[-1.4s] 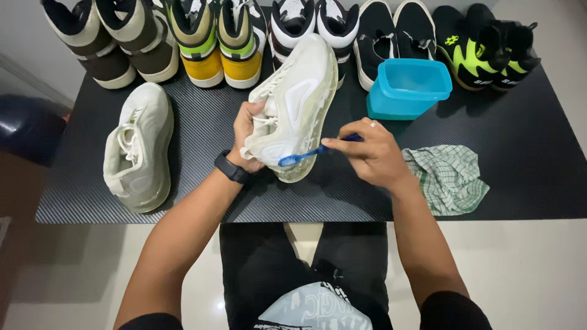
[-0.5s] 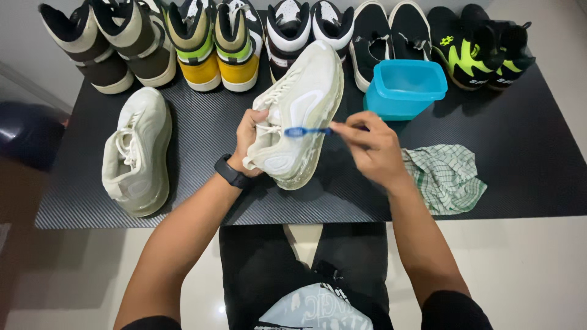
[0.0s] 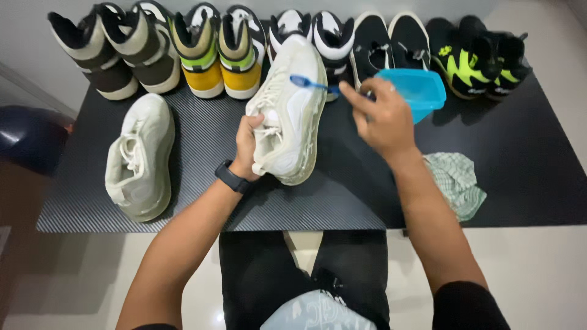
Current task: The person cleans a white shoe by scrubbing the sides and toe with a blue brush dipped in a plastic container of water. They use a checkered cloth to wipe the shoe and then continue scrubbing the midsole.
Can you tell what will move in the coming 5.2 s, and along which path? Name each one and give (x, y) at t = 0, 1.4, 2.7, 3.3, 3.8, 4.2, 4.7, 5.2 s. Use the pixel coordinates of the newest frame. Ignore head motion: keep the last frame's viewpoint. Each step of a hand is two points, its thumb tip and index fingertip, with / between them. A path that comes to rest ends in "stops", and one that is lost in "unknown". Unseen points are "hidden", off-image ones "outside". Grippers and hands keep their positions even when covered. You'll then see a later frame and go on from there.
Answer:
white sneaker: (290, 110) (307, 130) (305, 128) (305, 126) (303, 122) (301, 122) (305, 126) (297, 119)
blue toothbrush: (330, 89) (347, 95) (350, 95) (364, 80) (363, 78) (357, 86) (364, 74) (357, 83)
left hand: (262, 106)/(282, 101) (293, 137)/(301, 112) (290, 134)/(301, 110) (286, 123)/(296, 125) (276, 109)/(294, 118) (272, 102)/(292, 108) (279, 115)/(293, 123) (271, 99)/(291, 106)
right hand: (358, 102)/(342, 90) (371, 109)/(353, 97) (372, 108)/(357, 96) (382, 97)/(371, 83) (381, 96)/(371, 81) (378, 99)/(366, 85) (381, 95)/(373, 80) (374, 99)/(365, 84)

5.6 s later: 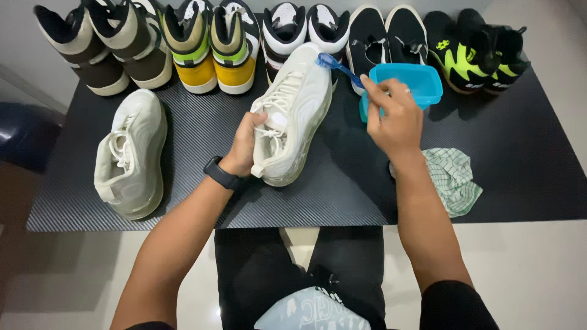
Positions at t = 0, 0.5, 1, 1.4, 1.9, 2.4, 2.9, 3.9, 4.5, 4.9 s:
blue toothbrush: (353, 77) (335, 95) (333, 97) (326, 102) (332, 94) (346, 84) (344, 88) (334, 101) (323, 112) (325, 109)
left hand: (268, 104)/(286, 112) (259, 97)/(280, 100) (250, 97)/(273, 98) (254, 96)/(277, 97) (262, 103)/(281, 103) (267, 104)/(287, 109) (266, 106)/(284, 110) (262, 104)/(281, 103) (264, 106)/(283, 108) (265, 102)/(285, 106)
right hand: (374, 97)/(360, 82) (357, 109)/(342, 97) (353, 108)/(340, 95) (347, 114)/(332, 101) (354, 108)/(338, 96) (358, 100)/(350, 85) (357, 102)/(349, 88) (342, 112)/(337, 109) (328, 120)/(334, 123) (332, 116)/(333, 127)

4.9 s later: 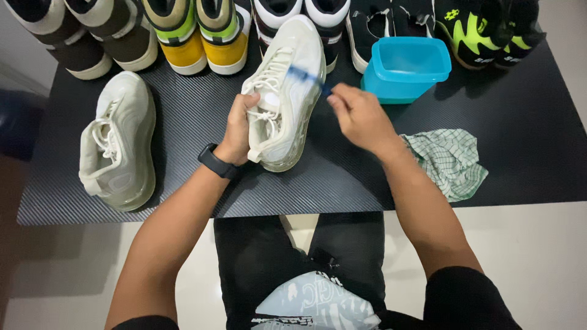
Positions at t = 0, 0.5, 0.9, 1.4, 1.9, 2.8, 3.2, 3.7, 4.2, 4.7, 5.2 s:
blue toothbrush: (324, 88) (335, 61) (334, 74) (331, 74) (337, 68) (332, 74) (321, 95) (327, 81) (319, 100) (315, 116) (315, 102)
left hand: (258, 83)/(281, 86) (255, 95)/(278, 84) (258, 86)/(281, 89) (259, 86)/(280, 88) (255, 87)/(277, 88) (246, 77)/(271, 77) (251, 80)/(273, 82) (243, 74)/(271, 74) (251, 77)/(275, 80) (244, 75)/(268, 81) (248, 81)/(271, 79)
right hand: (331, 96)/(332, 108) (351, 85)/(345, 60) (349, 85)/(338, 72) (348, 87)/(335, 77) (357, 82)/(342, 70) (351, 86)/(336, 76) (337, 104)/(323, 95) (344, 94)/(330, 85) (334, 105)/(322, 100) (330, 115)/(316, 112) (329, 110)/(317, 102)

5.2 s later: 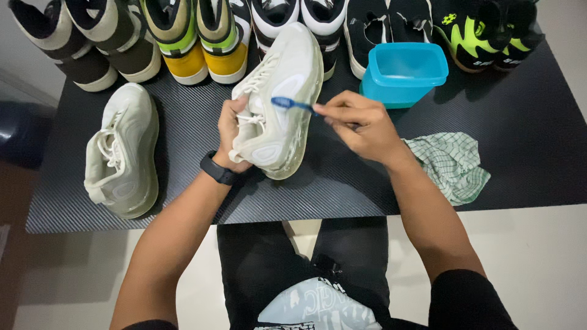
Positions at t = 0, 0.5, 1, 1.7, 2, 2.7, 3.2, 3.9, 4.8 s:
white sneaker: (280, 101) (284, 99) (281, 102) (278, 102) (276, 103) (277, 104) (284, 107) (288, 112) (282, 108)
blue toothbrush: (313, 109) (319, 91) (324, 86) (309, 108) (308, 117) (306, 124) (299, 147) (296, 154) (309, 132)
left hand: (246, 90)/(270, 88) (252, 92)/(274, 92) (248, 88)/(274, 87) (245, 90)/(271, 90) (243, 90)/(267, 91) (244, 84)/(272, 87) (252, 92)/(276, 96) (258, 89)/(284, 97) (251, 88)/(274, 95)
right hand: (327, 116)/(314, 109) (335, 104)/(323, 93) (349, 91)/(328, 86) (325, 118)/(311, 109) (327, 120)/(311, 116) (319, 129)/(309, 124) (316, 141)/(302, 145) (311, 147)/(298, 153) (324, 127)/(310, 128)

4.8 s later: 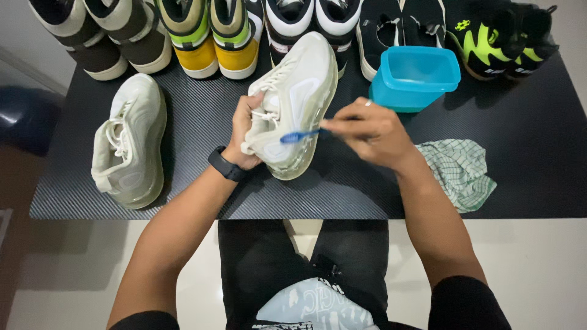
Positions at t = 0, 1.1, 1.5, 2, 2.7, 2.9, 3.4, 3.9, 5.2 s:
white sneaker: (293, 105) (298, 95) (299, 98) (288, 95) (275, 85) (276, 84) (280, 89) (279, 88) (286, 89)
blue toothbrush: (320, 131) (356, 72) (357, 67) (354, 68) (308, 158) (313, 152) (339, 104) (331, 98) (357, 64)
left hand: (264, 84)/(286, 92) (268, 96)/(290, 96) (268, 91)/(290, 93) (255, 85)/(280, 82) (239, 82)/(267, 80) (237, 80)/(265, 78) (245, 84)/(269, 81) (245, 74)/(274, 83) (259, 87)/(270, 85)
right hand: (335, 127)/(321, 127) (369, 86)/(360, 74) (375, 83)/(363, 68) (369, 86)/(359, 69) (327, 155)/(314, 152) (328, 149)/(318, 143) (363, 111)/(347, 105) (352, 106)/(337, 96) (367, 84)/(362, 68)

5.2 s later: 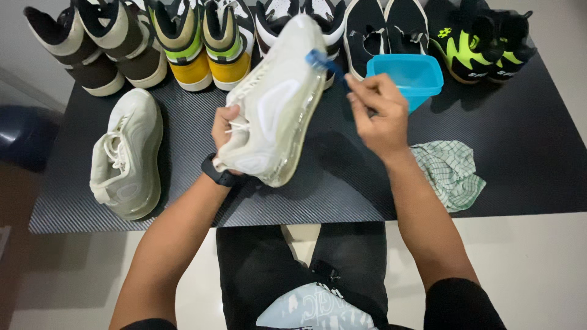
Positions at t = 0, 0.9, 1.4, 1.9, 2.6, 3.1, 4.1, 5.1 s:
white sneaker: (274, 101) (262, 91) (281, 95) (287, 100) (285, 99) (291, 106) (300, 129) (296, 123)
blue toothbrush: (341, 74) (346, 88) (420, 77) (418, 77) (424, 90) (415, 81) (330, 81) (345, 77)
left hand: (248, 100)/(259, 97) (230, 94)/(256, 86) (251, 113)/(270, 93) (259, 117)/(267, 92) (260, 109)/(265, 87) (262, 112)/(270, 92) (293, 134)/(289, 102) (284, 128)/(284, 96)
right hand: (352, 93)/(346, 78) (365, 100)/(355, 90) (447, 70)/(440, 76) (440, 76)/(422, 73) (436, 116)/(430, 95) (430, 104)/(421, 84) (356, 94)/(335, 85) (372, 93)/(351, 80)

